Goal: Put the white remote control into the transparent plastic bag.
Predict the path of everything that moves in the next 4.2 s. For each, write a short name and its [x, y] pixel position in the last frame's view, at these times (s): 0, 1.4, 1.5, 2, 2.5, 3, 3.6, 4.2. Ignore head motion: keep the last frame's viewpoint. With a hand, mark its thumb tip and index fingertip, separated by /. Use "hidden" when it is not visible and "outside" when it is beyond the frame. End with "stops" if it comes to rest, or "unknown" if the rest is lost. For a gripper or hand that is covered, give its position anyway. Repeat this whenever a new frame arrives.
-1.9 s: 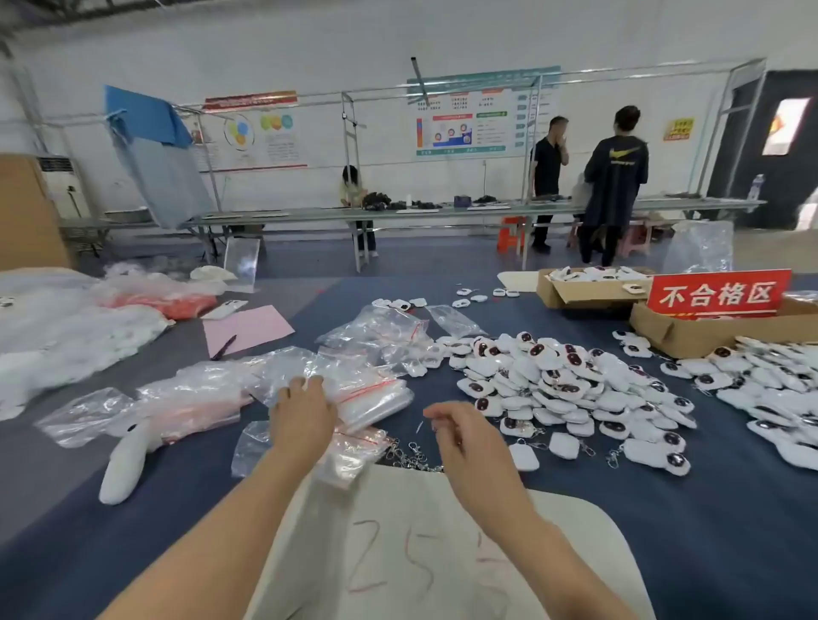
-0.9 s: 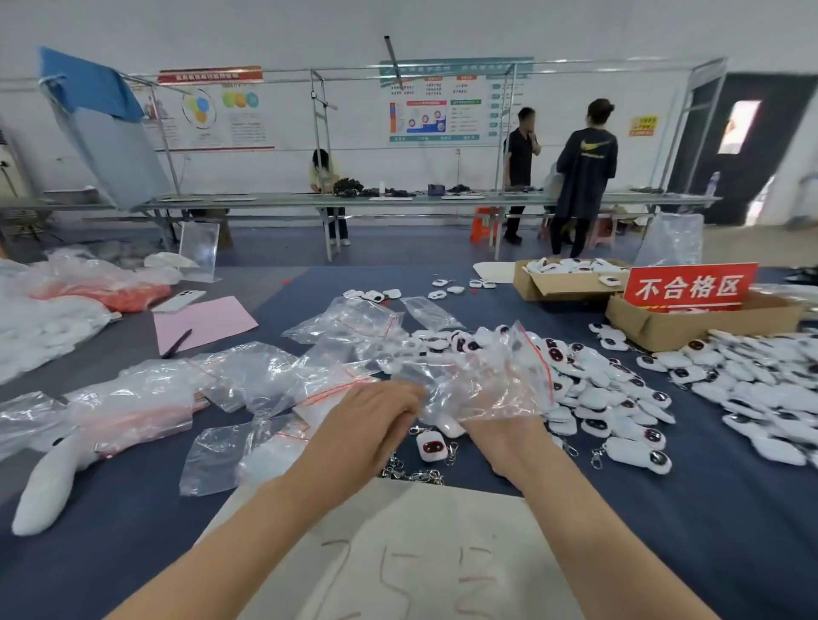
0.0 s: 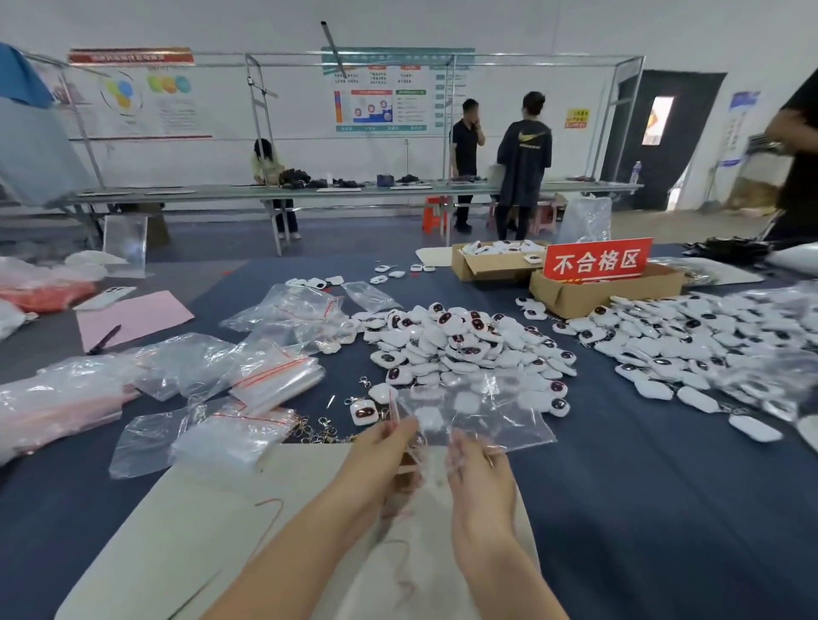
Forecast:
transparent zip bag with red stripe: [470, 414] [451, 436] stops
white keychain remote control: [364, 412] [363, 409] [362, 402] [362, 369] [370, 379] [370, 378] [372, 385] [369, 386]
left hand: [414, 422]/[418, 439] [370, 410]/[359, 381] [366, 408]/[369, 380] [359, 371]/[360, 360] [368, 380]/[373, 374] [369, 383]/[374, 370] [363, 380]/[381, 378] [368, 384]/[375, 378]
right hand: [458, 443]/[459, 441] [415, 386]/[400, 367] [409, 387]/[398, 367] [371, 378]/[370, 372] [378, 374]/[372, 370] [376, 379]/[373, 367] [379, 376]/[365, 379] [378, 383]/[367, 380]

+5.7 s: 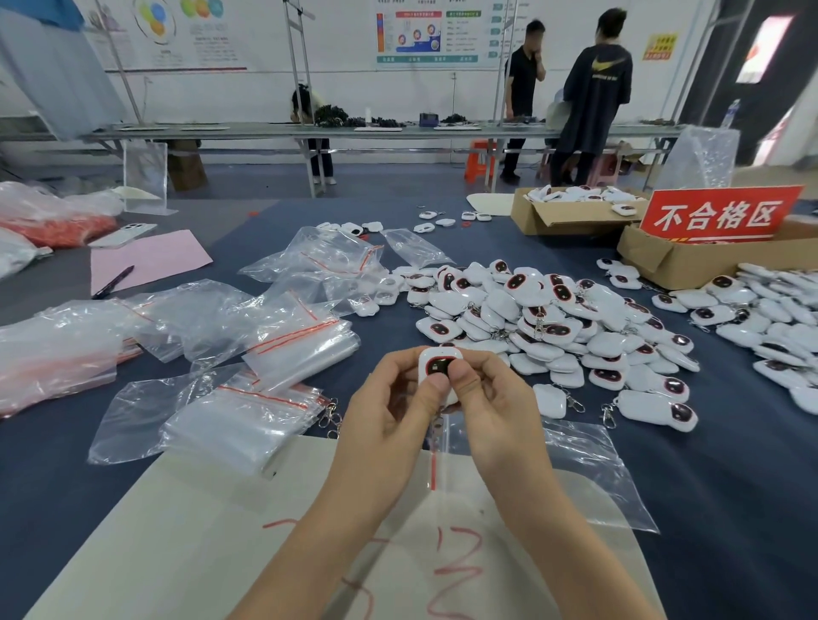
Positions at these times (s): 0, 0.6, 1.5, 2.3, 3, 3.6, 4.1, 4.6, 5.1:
left hand: [439, 373]/[446, 360] [431, 367]/[436, 350] [522, 233]/[518, 239] [480, 357]/[483, 344] [396, 375]/[413, 371] [399, 376]/[415, 364] [405, 383]/[420, 366] [412, 392]/[422, 366] [408, 387]/[409, 365]
right hand: [454, 361]/[437, 361] [443, 366]/[427, 354] [610, 296]/[609, 270] [525, 343]/[519, 319] [414, 368]/[405, 362] [418, 374]/[413, 364] [422, 375]/[418, 368] [423, 374]/[415, 363] [422, 375]/[410, 361]

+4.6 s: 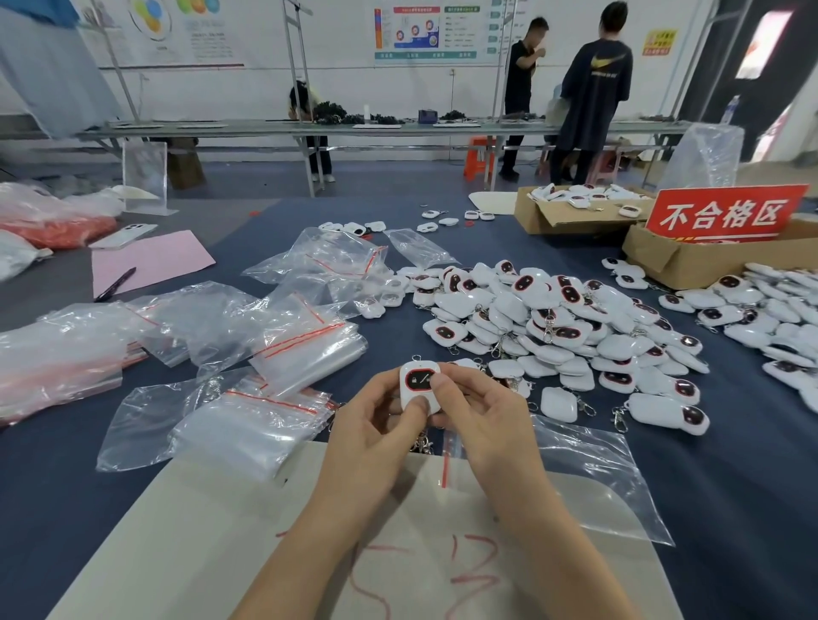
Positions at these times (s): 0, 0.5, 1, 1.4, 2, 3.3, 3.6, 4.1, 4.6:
transparent zip bag with red stripe: [560, 473] [560, 473] [560, 473] [560, 473] [560, 473] [515, 514] [511, 511] [506, 507] [491, 501]
white keychain remote control: [421, 386] [417, 383] [403, 385] [387, 393] [400, 395] [461, 500] [495, 535] stops
left hand: [424, 398]/[434, 372] [421, 393]/[422, 372] [410, 393]/[404, 378] [406, 403]/[370, 395] [398, 401]/[388, 366] [468, 444]/[437, 446] [437, 490]/[445, 498] [421, 470]/[416, 483] [392, 358]/[396, 362]
right hand: [435, 380]/[427, 368] [434, 381]/[422, 367] [428, 390]/[418, 368] [418, 390]/[418, 364] [477, 430]/[446, 432] [437, 433]/[425, 442] [430, 424]/[416, 430] [431, 414]/[415, 414] [489, 364]/[482, 346]

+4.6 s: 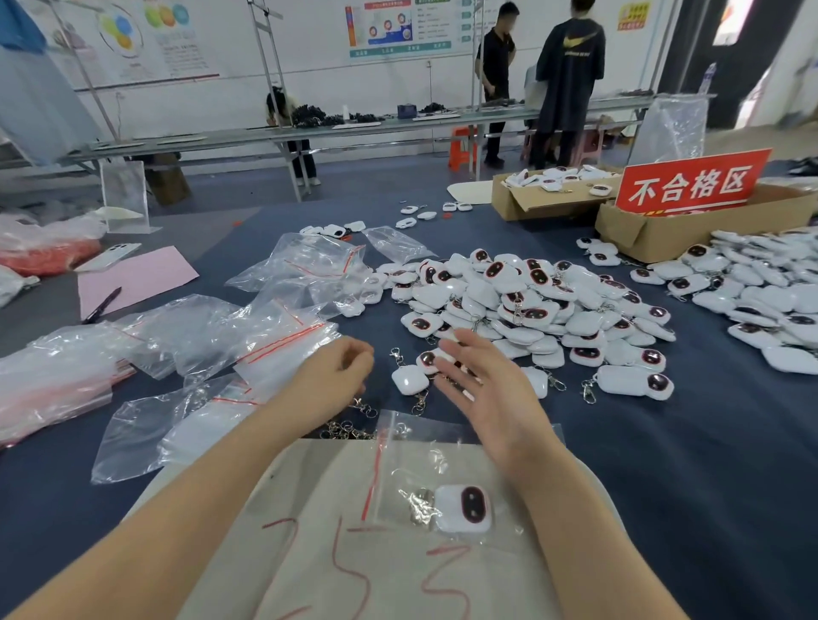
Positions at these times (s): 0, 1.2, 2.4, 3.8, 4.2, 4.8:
left hand: [367, 352]/[372, 356] [388, 349]/[417, 360] [407, 364]/[419, 353] [416, 377]/[420, 355] [399, 373]/[411, 349] [387, 356]/[411, 367]
right hand: [456, 350]/[449, 334] [414, 378]/[404, 375] [424, 368]/[416, 353] [424, 372]/[414, 353] [406, 389]/[416, 374] [428, 374]/[422, 357]

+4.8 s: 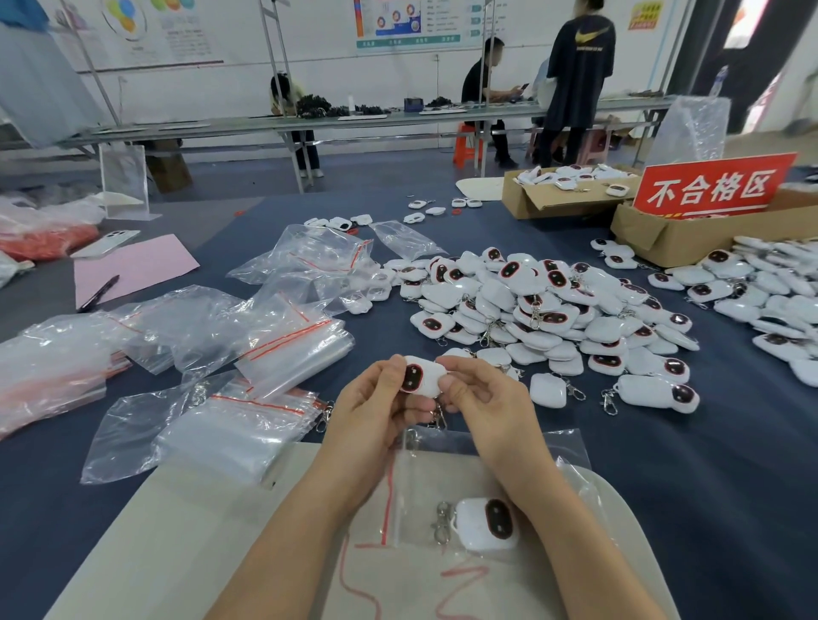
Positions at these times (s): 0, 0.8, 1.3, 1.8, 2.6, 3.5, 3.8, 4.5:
white keychain remote control: [422, 377] [404, 374] [407, 362] [418, 371] [438, 365] [372, 453] [402, 451] [464, 484]
left hand: [400, 359]/[424, 370] [379, 357]/[402, 359] [399, 368]/[407, 351] [384, 365]/[412, 361] [421, 368]/[430, 363] [353, 439]/[356, 440] [382, 443]/[384, 449] [437, 475]/[398, 508]
right hand: [442, 379]/[437, 361] [446, 380]/[437, 358] [456, 376]/[445, 357] [430, 385]/[432, 360] [428, 397]/[435, 389] [434, 403]/[404, 400] [431, 405]/[399, 403] [450, 401]/[414, 386]

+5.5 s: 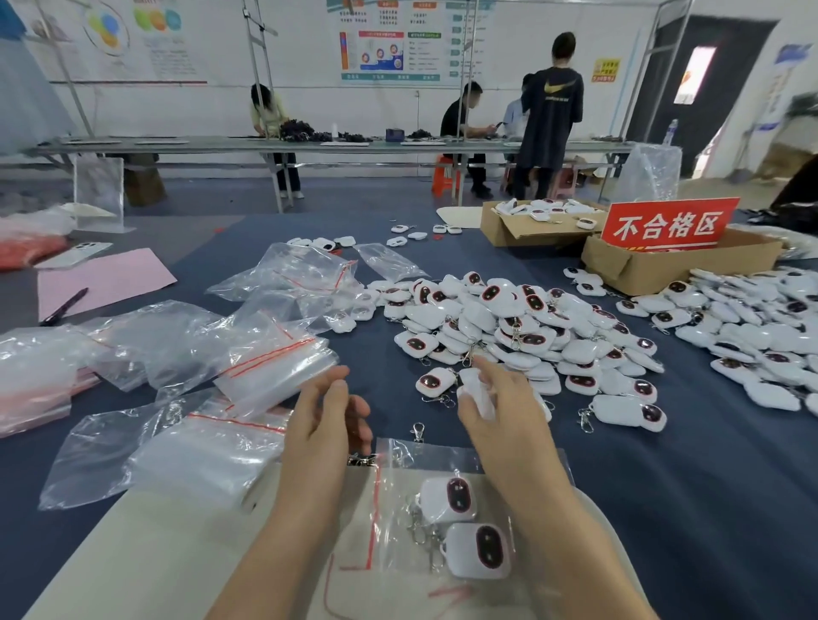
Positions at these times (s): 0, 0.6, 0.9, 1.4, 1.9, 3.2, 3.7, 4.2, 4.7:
white keychain remote control: [476, 391] [422, 410] [406, 399] [404, 400] [398, 407] [401, 420] [380, 409] [380, 409] [408, 412]
left hand: [339, 384]/[353, 370] [421, 411]/[415, 382] [408, 408]/[412, 414] [402, 407]/[402, 397] [395, 410]/[400, 403] [401, 429]/[407, 401] [392, 418]/[379, 404] [392, 418]/[380, 409] [400, 425]/[422, 397]
right hand: [465, 390]/[468, 351] [425, 390]/[412, 381] [420, 393]/[425, 357] [415, 405]/[406, 375] [406, 401]/[396, 385] [410, 410]/[395, 405] [395, 425]/[387, 391] [408, 418]/[397, 401] [407, 420]/[401, 385]

